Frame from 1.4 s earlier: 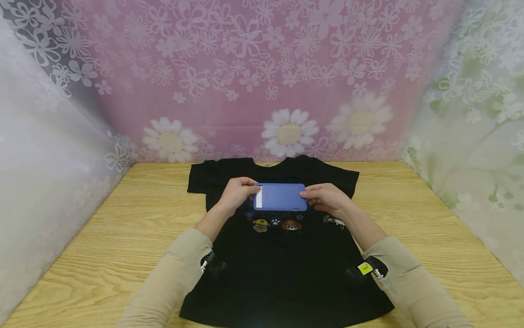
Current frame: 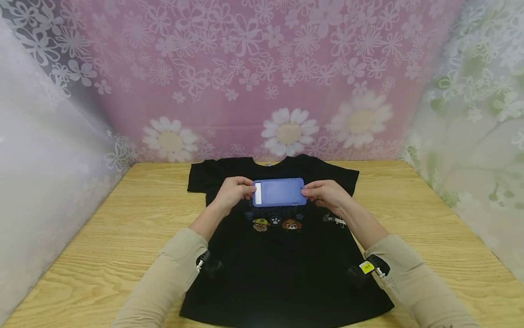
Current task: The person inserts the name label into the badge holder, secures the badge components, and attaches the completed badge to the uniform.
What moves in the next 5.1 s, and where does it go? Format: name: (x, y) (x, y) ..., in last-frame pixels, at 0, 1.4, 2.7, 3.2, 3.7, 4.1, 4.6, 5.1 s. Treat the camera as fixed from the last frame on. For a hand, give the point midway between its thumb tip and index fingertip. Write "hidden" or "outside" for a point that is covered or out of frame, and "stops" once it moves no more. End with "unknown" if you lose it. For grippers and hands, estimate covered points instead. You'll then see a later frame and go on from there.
right hand: (307, 191) (305, 194) (304, 193) (305, 192) (303, 194) (303, 193) (320, 191) (337, 205)

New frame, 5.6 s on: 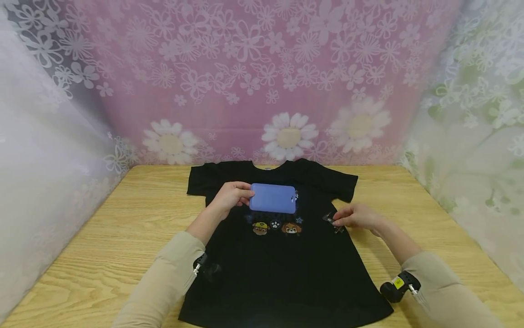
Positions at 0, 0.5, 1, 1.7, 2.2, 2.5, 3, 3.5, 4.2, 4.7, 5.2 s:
blue badge holder with name label: (273, 198) (272, 199) (273, 200) (275, 202) (279, 203) (278, 204) stops
metal badge clip with clear strap: (333, 222) (333, 223) (331, 216) (316, 209) (311, 212) (309, 212) stops
right hand: (338, 220) (337, 223) (336, 216) (321, 208) (313, 208) (312, 209) stops

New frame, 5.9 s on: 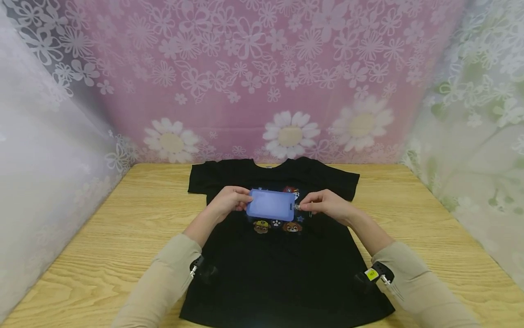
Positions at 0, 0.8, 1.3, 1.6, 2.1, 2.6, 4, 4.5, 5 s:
blue badge holder with name label: (271, 205) (271, 216) (274, 219) (278, 228) (277, 239) (280, 229) (285, 225) stops
metal badge clip with clear strap: (302, 209) (289, 203) (290, 205) (289, 209) (288, 205) (289, 197) (290, 193) stops
left hand: (259, 197) (263, 205) (287, 201) (289, 210) (292, 215) (291, 209) (298, 200) stops
right hand: (305, 207) (296, 204) (296, 207) (296, 210) (294, 204) (293, 194) (292, 187) stops

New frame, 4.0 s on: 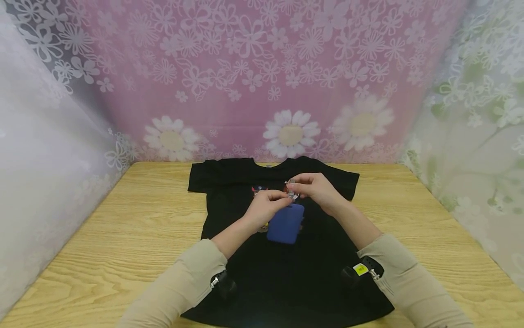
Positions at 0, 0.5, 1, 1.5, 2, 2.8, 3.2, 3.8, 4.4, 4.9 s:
left hand: (298, 199) (299, 197) (299, 199) (300, 198) (300, 203) (297, 200) (296, 200) (293, 196) (290, 193) (290, 192)

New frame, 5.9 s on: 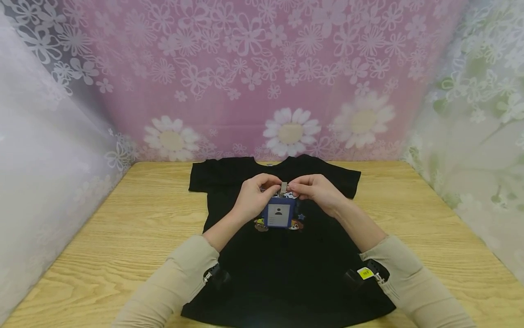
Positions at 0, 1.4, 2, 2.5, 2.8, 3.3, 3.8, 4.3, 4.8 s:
blue badge holder with name label: (279, 212) (279, 212) (279, 211) (274, 208) (264, 208) (244, 213) (228, 220) (229, 214) (229, 212)
metal badge clip with clear strap: (284, 189) (283, 191) (282, 188) (279, 185) (271, 183) (246, 186) (231, 192) (233, 184) (229, 179)
left hand: (285, 185) (284, 190) (284, 184) (281, 179) (272, 176) (249, 178) (235, 183) (237, 176) (233, 173)
right hand: (295, 187) (293, 189) (292, 187) (289, 183) (281, 181) (258, 185) (242, 190) (243, 182) (245, 177)

